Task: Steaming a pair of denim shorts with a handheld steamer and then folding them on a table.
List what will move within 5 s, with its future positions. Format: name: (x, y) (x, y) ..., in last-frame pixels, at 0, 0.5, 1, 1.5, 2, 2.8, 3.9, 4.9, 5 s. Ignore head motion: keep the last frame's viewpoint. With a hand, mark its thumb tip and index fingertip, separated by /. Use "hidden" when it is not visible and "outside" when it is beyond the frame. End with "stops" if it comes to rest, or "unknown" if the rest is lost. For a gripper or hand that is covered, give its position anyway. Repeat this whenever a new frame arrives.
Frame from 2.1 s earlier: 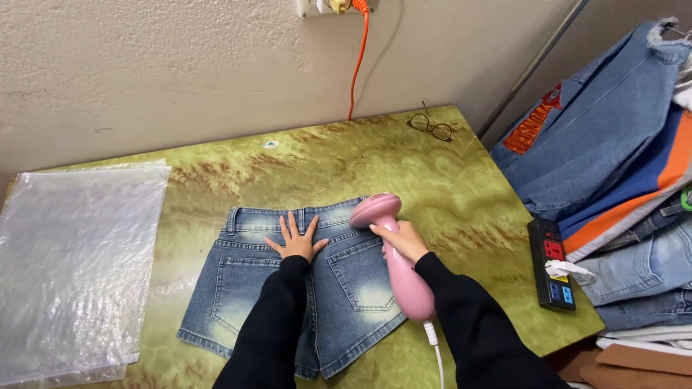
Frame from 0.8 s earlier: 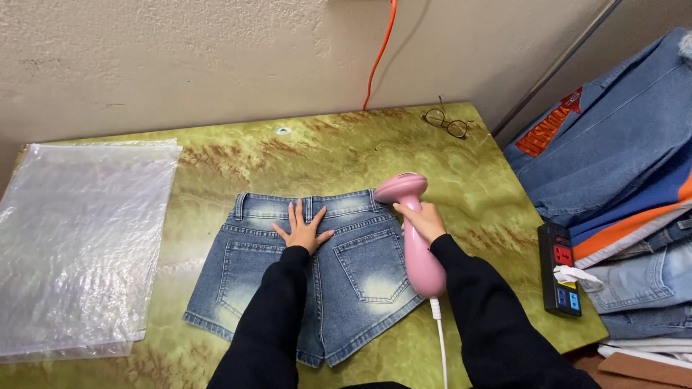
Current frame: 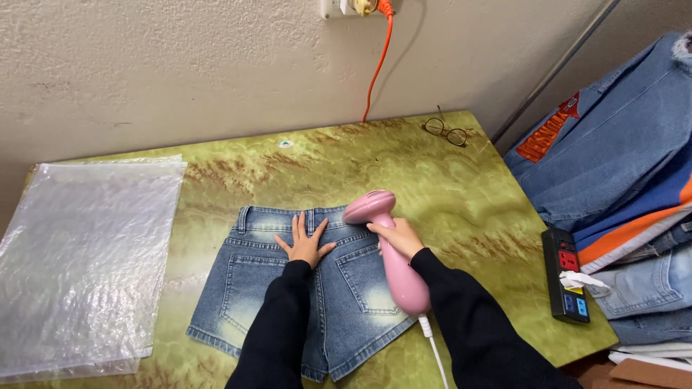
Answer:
pink handheld steamer: (395, 255) (394, 252) (372, 263) (371, 240) (402, 241) (379, 252) (429, 252) (429, 260) (430, 261)
faded blue denim shorts: (315, 286) (315, 286) (315, 286) (315, 286) (315, 286) (315, 286) (306, 278) (332, 265) (332, 265)
left hand: (334, 243)/(327, 220) (336, 243)/(327, 220) (305, 226)/(307, 213) (308, 224)/(308, 212) (306, 226)/(308, 215) (305, 226)/(308, 215) (345, 242)/(341, 224) (370, 244)/(360, 221) (371, 244)/(362, 219)
right hand: (367, 227)/(377, 235) (369, 228)/(380, 234) (344, 250)/(352, 253) (341, 241)/(355, 239) (372, 234)/(385, 235) (351, 238)/(359, 239) (401, 238)/(411, 240) (401, 231)/(412, 239) (400, 231)/(412, 239)

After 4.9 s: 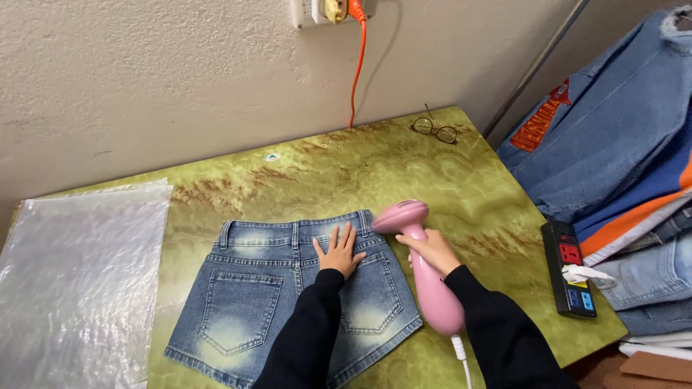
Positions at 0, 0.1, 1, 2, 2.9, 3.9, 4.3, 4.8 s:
pink handheld steamer: (426, 268) (428, 269) (418, 273) (311, 288) (297, 282) (297, 281) (287, 254) (271, 271)
left hand: (366, 253)/(354, 230) (367, 253)/(356, 228) (336, 269)/(332, 245) (326, 267)/(312, 256) (303, 259)/(296, 248) (310, 257)/(301, 261) (293, 232)/(286, 239) (277, 247)/(272, 254)
right hand: (395, 240)/(407, 247) (394, 240)/(407, 247) (393, 234)/(401, 244) (348, 251)/(348, 239) (352, 262)/(353, 238) (326, 260)/(333, 233) stops

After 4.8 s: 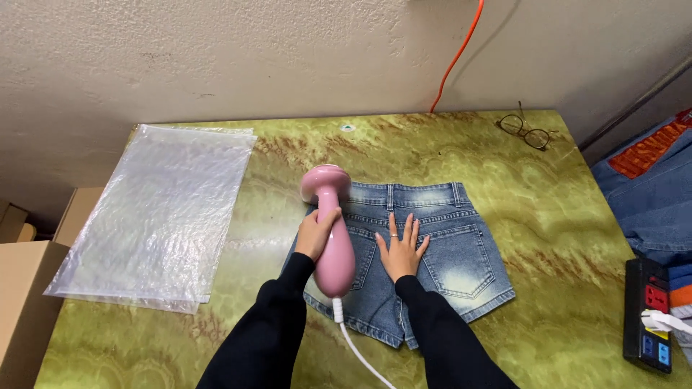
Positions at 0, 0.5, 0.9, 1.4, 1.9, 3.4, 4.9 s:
pink handheld steamer: (331, 231) (332, 256) (366, 239) (369, 227) (359, 239) (345, 276) (348, 265)
faded blue denim shorts: (394, 257) (391, 241) (400, 239) (396, 231) (398, 228) (409, 227) (413, 231)
left hand: (342, 211)/(334, 217) (346, 238)/(339, 243) (381, 223)/(375, 226) (387, 212)/(378, 218) (378, 222)/(371, 229) (370, 269)/(361, 271) (376, 251)/(363, 254)
right hand: (377, 237)/(391, 216) (380, 219)/(394, 202) (401, 240)/(404, 223) (396, 237)/(404, 219) (395, 237)/(405, 218) (400, 240)/(404, 220) (384, 249)/(409, 221)

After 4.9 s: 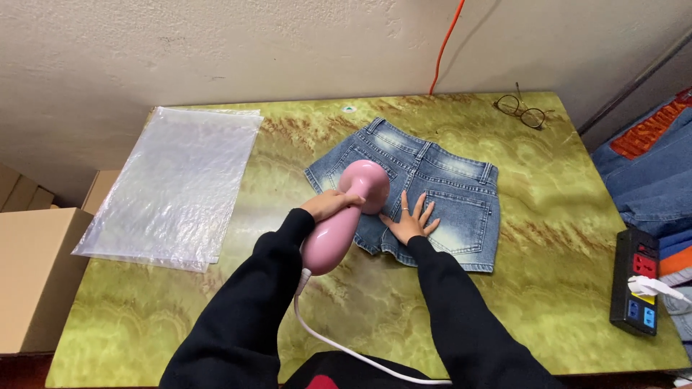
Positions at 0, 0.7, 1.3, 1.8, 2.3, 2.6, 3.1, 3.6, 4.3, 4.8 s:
pink handheld steamer: (342, 218) (350, 215) (366, 198) (373, 186) (357, 210) (342, 228) (331, 245) (332, 243) (333, 240) (351, 218)
left hand: (367, 203)/(357, 211) (373, 199)/(364, 207) (384, 180)/(376, 187) (390, 167)/(381, 175) (377, 193)/(371, 201) (367, 219)/(362, 225) (353, 237)/(349, 241) (356, 234)/(353, 235) (353, 226)/(351, 229) (370, 200)/(361, 205)
right hand: (379, 215)/(404, 190) (387, 244)/(406, 195) (391, 247)/(405, 196) (389, 243)/(408, 193) (395, 248)/(409, 194) (394, 235)/(409, 195) (394, 220)/(410, 193) (390, 225)/(416, 197) (389, 247)/(417, 197) (379, 212)/(413, 179)

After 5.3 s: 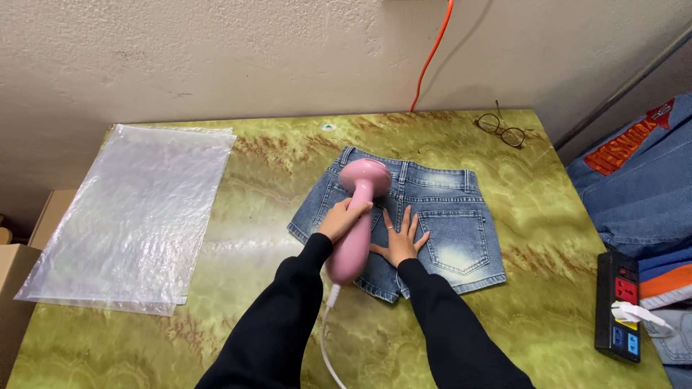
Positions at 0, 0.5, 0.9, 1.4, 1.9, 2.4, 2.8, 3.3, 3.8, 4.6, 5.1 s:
pink handheld steamer: (357, 220) (356, 208) (329, 215) (311, 244) (311, 253) (316, 249) (316, 240) (305, 260) (292, 276) (324, 254) (337, 239)
left hand: (375, 204)/(365, 208) (370, 192)/(361, 205) (342, 196)/(334, 209) (329, 223)/(322, 237) (331, 237)/(323, 251) (334, 230)/(326, 242) (334, 221)/(323, 232) (325, 239)/(314, 254) (309, 250)/(301, 268) (343, 234)/(332, 248) (357, 218)/(345, 232)
right hand: (366, 247)/(386, 209) (366, 248)/(385, 210) (366, 247)/(384, 209) (365, 246)/(385, 209) (341, 259)/(363, 217) (339, 261)/(371, 212) (341, 261)/(362, 215) (341, 262)/(361, 215) (342, 265)/(361, 217) (344, 265)/(365, 220) (361, 264)/(383, 211)

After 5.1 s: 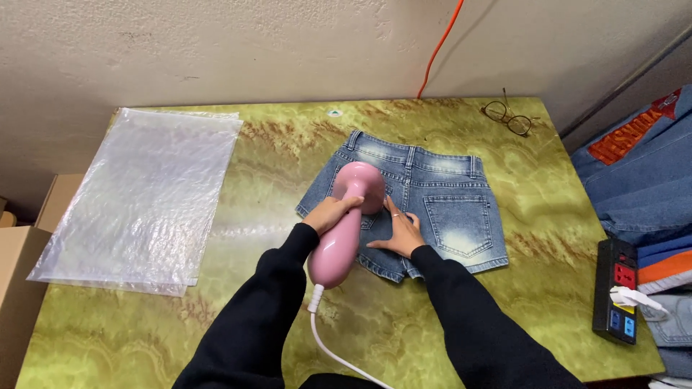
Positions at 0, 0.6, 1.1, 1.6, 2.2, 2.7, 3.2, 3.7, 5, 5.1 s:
pink handheld steamer: (345, 224) (381, 218) (459, 236) (511, 276) (504, 266) (517, 262) (523, 273) stops
faded blue denim shorts: (404, 209) (404, 209) (404, 206) (386, 209) (365, 216) (351, 223) (345, 222) (333, 227) stops
left hand: (365, 203)/(352, 217) (396, 197)/(387, 211) (410, 205)/(392, 198) (398, 243)/(382, 202) (366, 247)/(353, 204) (329, 236)/(329, 212) (288, 239)/(261, 241) (266, 232)/(258, 245) (240, 198)/(232, 195) (234, 194)/(227, 191)
right hand: (367, 249)/(389, 197) (390, 194)/(384, 193) (469, 208)/(457, 209) (487, 267)/(510, 252) (481, 262)/(506, 253) (503, 246)/(526, 237) (402, 213)/(423, 203) (382, 218)/(397, 221) (419, 207)/(443, 190) (417, 211)/(444, 185)

